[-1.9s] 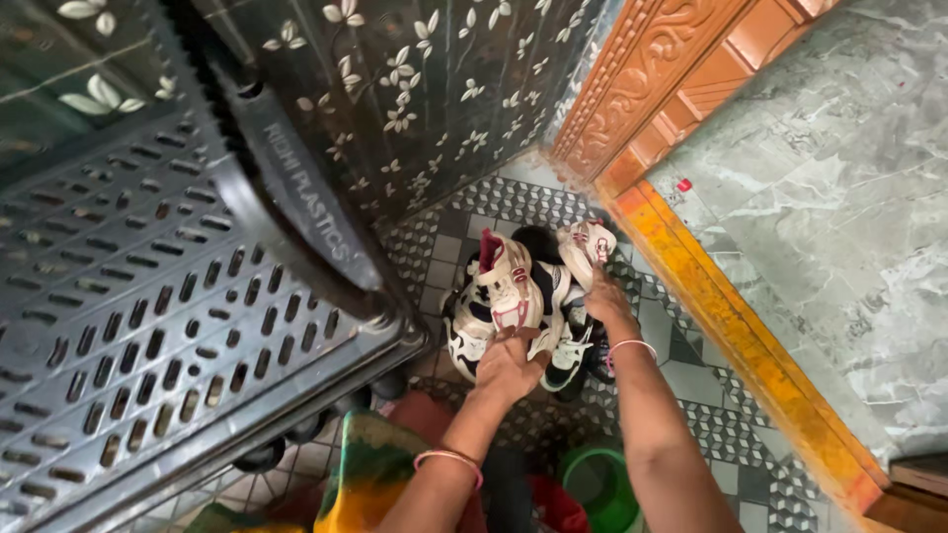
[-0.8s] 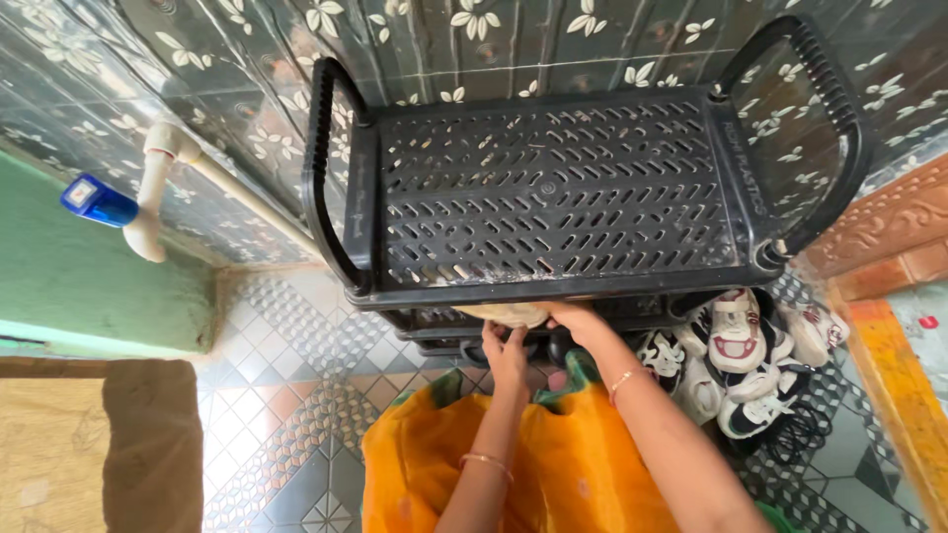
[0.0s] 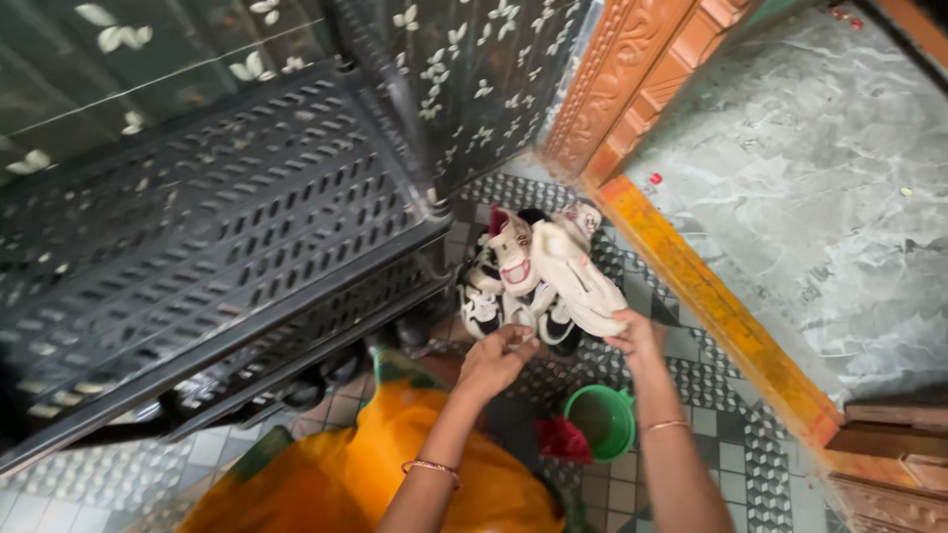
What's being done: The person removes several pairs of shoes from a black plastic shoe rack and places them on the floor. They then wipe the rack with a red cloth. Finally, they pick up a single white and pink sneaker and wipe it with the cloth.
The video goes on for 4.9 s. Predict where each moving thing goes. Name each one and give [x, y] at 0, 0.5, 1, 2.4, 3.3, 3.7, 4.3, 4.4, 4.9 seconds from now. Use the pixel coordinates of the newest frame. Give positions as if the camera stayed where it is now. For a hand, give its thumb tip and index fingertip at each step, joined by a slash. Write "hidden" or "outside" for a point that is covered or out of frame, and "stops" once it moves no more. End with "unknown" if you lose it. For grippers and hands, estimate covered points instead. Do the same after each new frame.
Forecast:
cream sneaker: [578, 278] [567, 262] [544, 262] stops
black strap shoe: [415, 329] [415, 329] [415, 329] [509, 353] [488, 368] [486, 358] [479, 343] stops
black strap shoe: [382, 341] [382, 341] [382, 341] [382, 341] [382, 341] [382, 341] [376, 365] [379, 369] [495, 345]
left hand: [534, 343]/[525, 332] [522, 343]/[513, 328] [355, 369]/[354, 363] [488, 392]/[471, 383] [424, 427]/[419, 415] [449, 393]/[448, 383] [396, 390]/[374, 370] [397, 392]/[373, 372] [468, 411]/[467, 396]
right hand: [620, 309]/[617, 308] [579, 293]/[587, 289] [432, 356]/[431, 343] [530, 374]/[537, 366] [510, 394]/[519, 387] [502, 378]/[511, 378] [386, 359]/[399, 353] [383, 360]/[394, 360] [517, 391]/[528, 378]

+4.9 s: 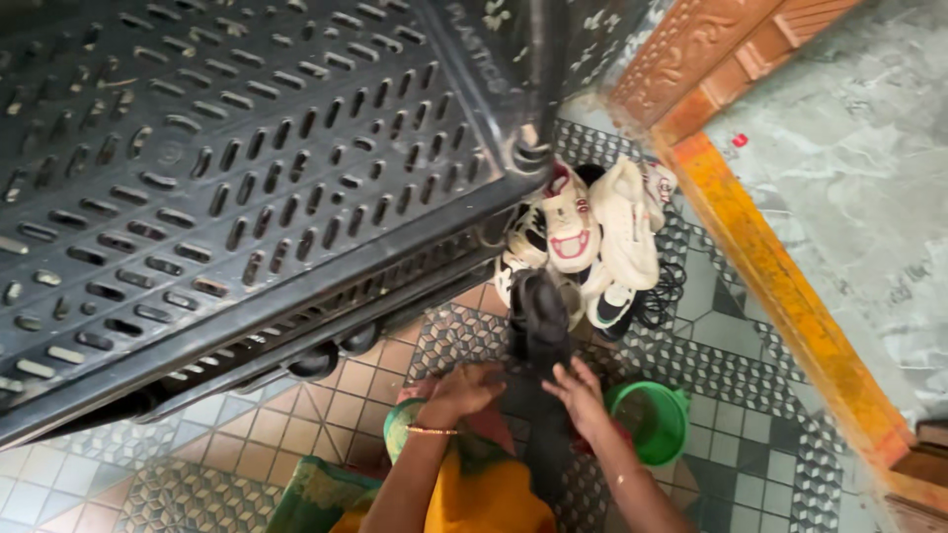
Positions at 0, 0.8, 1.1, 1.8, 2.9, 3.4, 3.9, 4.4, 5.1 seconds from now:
black slide sandal: [357, 338] [357, 338] [350, 346] [563, 299] [581, 257] stops
black slide sandal: [313, 360] [313, 360] [313, 360] [313, 360] [312, 362] [353, 356] [546, 363] [609, 316] [601, 342]
left hand: [504, 387]/[502, 368] [403, 361]/[381, 349] [381, 362]/[357, 345] [482, 359]/[481, 349] [338, 368]/[295, 361] [351, 388]/[350, 380] [515, 363]/[509, 354] [597, 355]/[586, 338] [578, 408]/[564, 393]
right hand: [557, 367]/[566, 352] [444, 355]/[443, 345] [365, 339]/[379, 355] [583, 346]/[579, 352] [364, 363]/[364, 346] [374, 360]/[377, 348] [559, 427]/[557, 411] [588, 360]/[585, 354] [604, 433]/[605, 399]

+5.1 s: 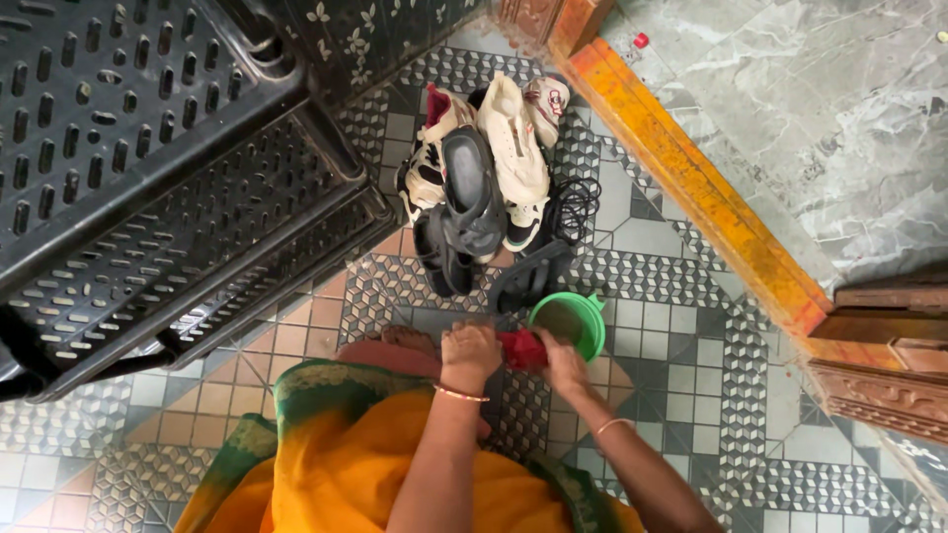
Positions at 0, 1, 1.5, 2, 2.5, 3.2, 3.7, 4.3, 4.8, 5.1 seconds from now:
red cloth: [523, 349] [581, 335] [545, 329] [550, 330] hidden hidden hidden [377, 278] [372, 276] [368, 275]
green plastic mug: [567, 327] [567, 327] [567, 327] [567, 327] [547, 337] [398, 315] [382, 294] stops
left hand: [499, 342]/[486, 331] [535, 341]/[529, 327] [525, 348]/[524, 343] [523, 350]/[521, 340] [503, 346]/[496, 342] [404, 338]/[402, 343] [388, 330]/[377, 334] [385, 327]/[377, 324] stops
right hand: [536, 363]/[534, 330] [597, 310]/[590, 308] [541, 333]/[542, 314] [544, 338]/[543, 323] [524, 374]/[528, 360] [422, 354]/[407, 334] [409, 309]/[402, 295] [384, 288]/[378, 279] [372, 275]/[394, 283] [359, 272]/[381, 281]

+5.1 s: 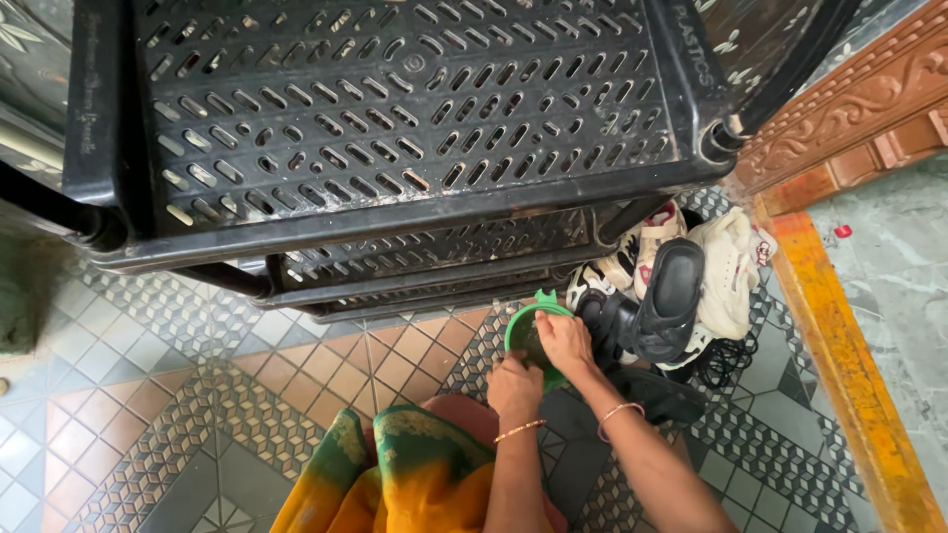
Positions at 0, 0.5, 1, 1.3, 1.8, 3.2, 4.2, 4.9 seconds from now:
red cloth: [560, 319] [564, 315] [573, 295] [566, 283] [525, 42] outside outside [108, 8]
left hand: [530, 363]/[520, 354] [535, 331]/[522, 317] [548, 293]/[543, 290] [488, 277]/[487, 283] [255, 209]/[211, 173] [294, 210]/[234, 155] [294, 222]/[234, 167] [306, 224]/[200, 160]
right hand: [536, 310]/[545, 326] [552, 317]/[560, 300] [590, 290]/[585, 267] [618, 258]/[597, 237] [492, 82]/outside outside outside [89, 4]/outside

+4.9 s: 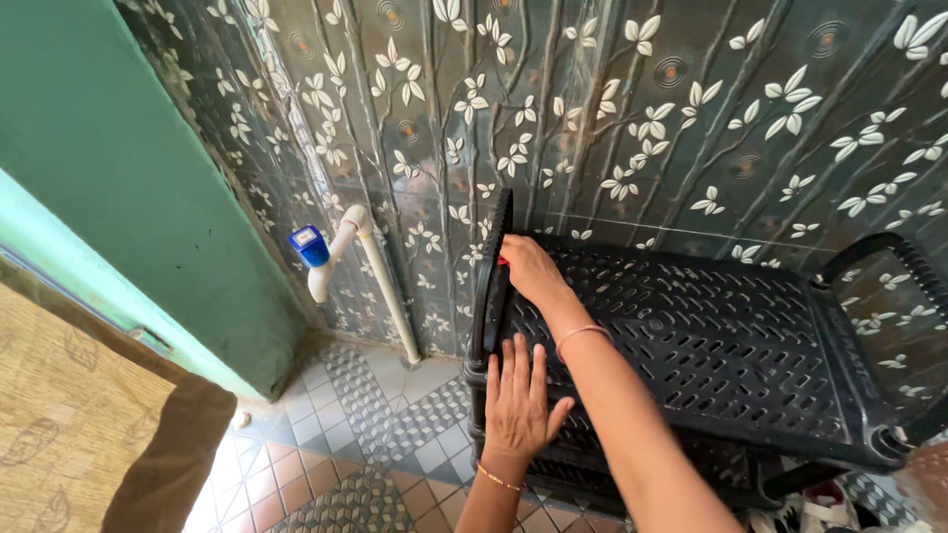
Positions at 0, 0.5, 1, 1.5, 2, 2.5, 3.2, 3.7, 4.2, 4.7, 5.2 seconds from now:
red cloth: [504, 259] [552, 314] [605, 373] [650, 388] [597, 360] [763, 347] [735, 311] [543, 294] [819, 364] [819, 357] [800, 302]
left hand: [570, 395]/[534, 345] [572, 403]/[522, 345] [571, 397]/[524, 339] [568, 396]/[522, 340] [569, 397]/[524, 341] [568, 398]/[522, 344] [571, 400]/[523, 344] [570, 404]/[526, 345] [570, 405]/[526, 348] [673, 393]/[634, 342] [662, 389]/[632, 341]
right hand: [497, 256]/[483, 251] [552, 377]/[523, 364] [626, 385]/[598, 379] [687, 403]/[649, 394] [588, 400]/[584, 374] [702, 348]/[750, 324] [737, 329]/[735, 304] [563, 313]/[544, 302] [774, 367]/[799, 358] [762, 380]/[801, 346] [757, 310]/[823, 293]

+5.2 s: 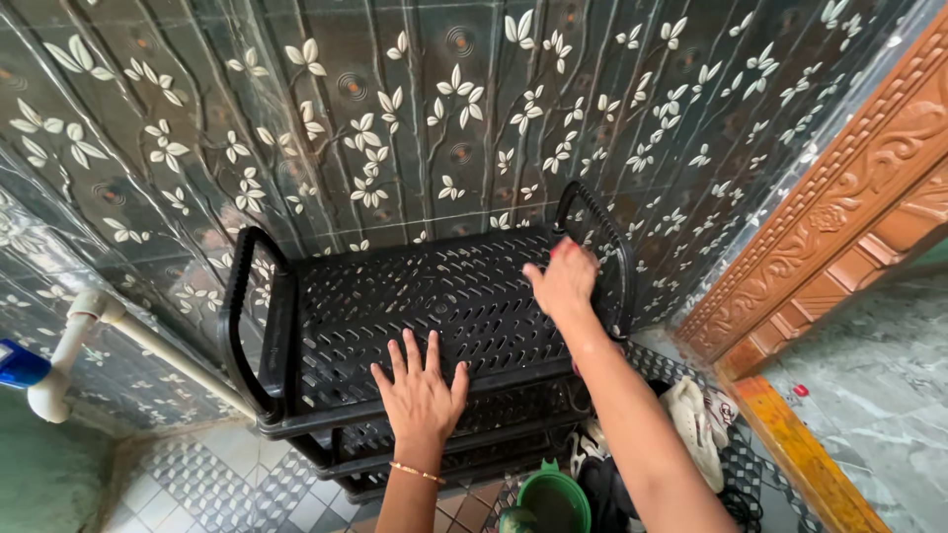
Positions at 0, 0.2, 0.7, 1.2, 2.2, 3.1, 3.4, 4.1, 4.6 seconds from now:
red cloth: [558, 250] [590, 296] [574, 320] [554, 351] [333, 393] [208, 384] [255, 324] [445, 344] [607, 237]
left hand: [461, 365]/[428, 331] [459, 364]/[427, 331] [457, 359]/[427, 325] [453, 360]/[426, 327] [269, 450]/[253, 405] [277, 407]/[251, 385] [274, 409]/[252, 389] [296, 404]/[233, 394] [477, 378]/[448, 346]
right hand: [531, 267]/[572, 238] [546, 324]/[585, 290] [555, 263]/[550, 233] [550, 363]/[541, 338] [323, 455]/[313, 399] [213, 408]/[183, 396] [261, 296]/[248, 279] [450, 342]/[446, 340] [605, 251]/[608, 227]

